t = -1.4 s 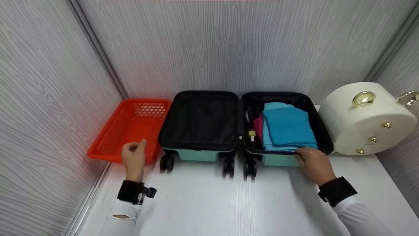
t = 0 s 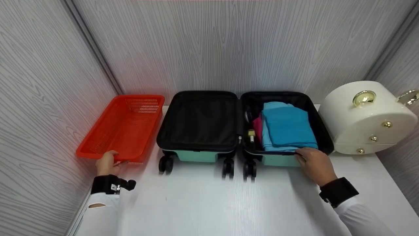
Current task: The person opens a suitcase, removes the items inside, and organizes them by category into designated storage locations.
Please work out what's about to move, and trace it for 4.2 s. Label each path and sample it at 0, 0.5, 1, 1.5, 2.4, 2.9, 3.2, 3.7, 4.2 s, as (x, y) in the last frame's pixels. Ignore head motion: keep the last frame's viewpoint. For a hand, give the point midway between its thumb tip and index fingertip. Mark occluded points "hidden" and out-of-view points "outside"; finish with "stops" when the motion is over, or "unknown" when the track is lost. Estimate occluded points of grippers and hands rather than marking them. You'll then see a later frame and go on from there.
red plastic basket: (124, 128) (121, 114) (185, 138) (226, 175) (249, 200) stops
left hand: (112, 148) (103, 135) (138, 148) (174, 170) (201, 191) (204, 191) (204, 190) (202, 184) (213, 122)
right hand: (292, 151) (292, 151) (292, 152) (289, 143) (290, 169) (291, 170) (291, 170) (291, 169) (307, 129)

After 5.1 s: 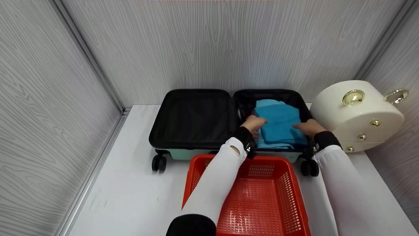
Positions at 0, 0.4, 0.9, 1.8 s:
right hand: (298, 122) (297, 122) (285, 115) unknown

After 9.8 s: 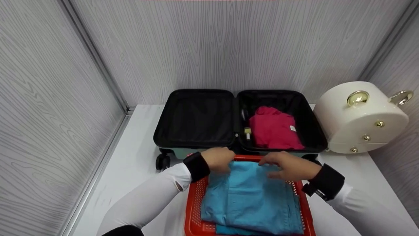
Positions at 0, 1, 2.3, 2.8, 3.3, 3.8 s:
left hand: (225, 165) (255, 139) unknown
right hand: (259, 169) (273, 131) (288, 128) (290, 134) (288, 130) (287, 115)

